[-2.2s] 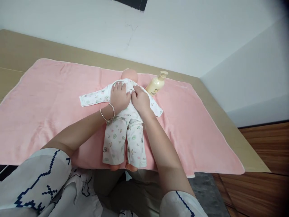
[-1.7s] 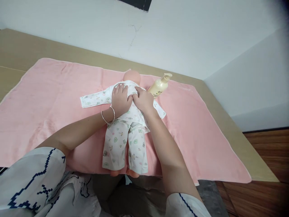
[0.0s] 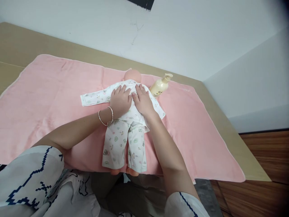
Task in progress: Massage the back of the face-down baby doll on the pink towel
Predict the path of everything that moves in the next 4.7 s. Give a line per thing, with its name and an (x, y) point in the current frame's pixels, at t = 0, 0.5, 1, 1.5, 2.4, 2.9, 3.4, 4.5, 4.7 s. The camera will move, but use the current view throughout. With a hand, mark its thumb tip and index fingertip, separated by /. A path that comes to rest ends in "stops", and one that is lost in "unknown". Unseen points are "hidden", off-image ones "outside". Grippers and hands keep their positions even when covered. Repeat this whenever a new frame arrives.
left hand: (130, 95)/(131, 90) (127, 90)/(129, 86) (128, 94)/(130, 88) (128, 90)/(129, 83) (133, 97)/(129, 92) (129, 94)/(130, 85) (128, 91)/(130, 87) (137, 78)/(145, 70) (147, 75)/(157, 79)
right hand: (133, 92)/(135, 85) (136, 91)/(136, 85) (137, 91)/(136, 85) (134, 99)/(133, 93) (136, 94)/(134, 87) (134, 95)/(131, 90) (134, 95)/(131, 87) (168, 83)/(170, 68) (165, 84)/(167, 70)

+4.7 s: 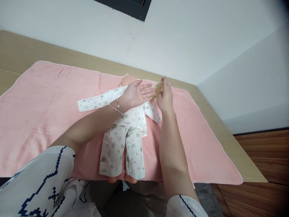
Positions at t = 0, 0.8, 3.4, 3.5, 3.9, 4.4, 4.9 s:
left hand: (142, 81)/(152, 84) (139, 74)/(147, 75) (157, 114)/(167, 106) (161, 110)/(163, 93) (133, 78)/(129, 69) (126, 88)/(130, 90) (125, 91)/(127, 90)
right hand: (160, 89)/(162, 76) (157, 92)/(157, 79) unknown

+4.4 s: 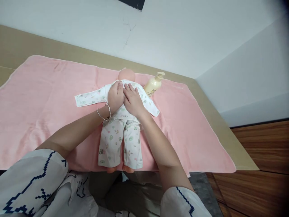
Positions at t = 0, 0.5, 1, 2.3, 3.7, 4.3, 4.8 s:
left hand: (122, 82)/(127, 84) (122, 85)/(125, 84) (122, 85)/(124, 84) (124, 91)/(126, 88) (127, 94)/(127, 88) (124, 94)/(126, 89) (125, 92)/(124, 86)
right hand: (124, 96)/(120, 88) (125, 96)/(120, 88) (124, 96)/(120, 88) (128, 92)/(130, 86) (129, 93)/(129, 84) (130, 93)/(129, 86) (127, 97)/(127, 91)

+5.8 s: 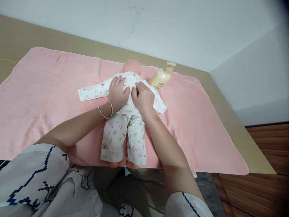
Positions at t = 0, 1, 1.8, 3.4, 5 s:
left hand: (128, 86)/(128, 79) (128, 85)/(128, 80) (127, 84)/(129, 81) (112, 140)/(111, 124) (1, 174)/(34, 170)
right hand: (134, 87)/(132, 84) (137, 86)/(138, 79) (134, 90)/(133, 77) (150, 139)/(148, 129) (161, 143)/(162, 136)

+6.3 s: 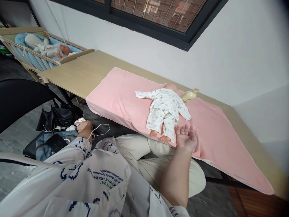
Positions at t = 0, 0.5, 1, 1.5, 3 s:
right hand: (191, 131)/(191, 128) (191, 132)/(191, 129) (191, 131)/(191, 128) (189, 128)/(189, 125) (196, 91)/(200, 83)

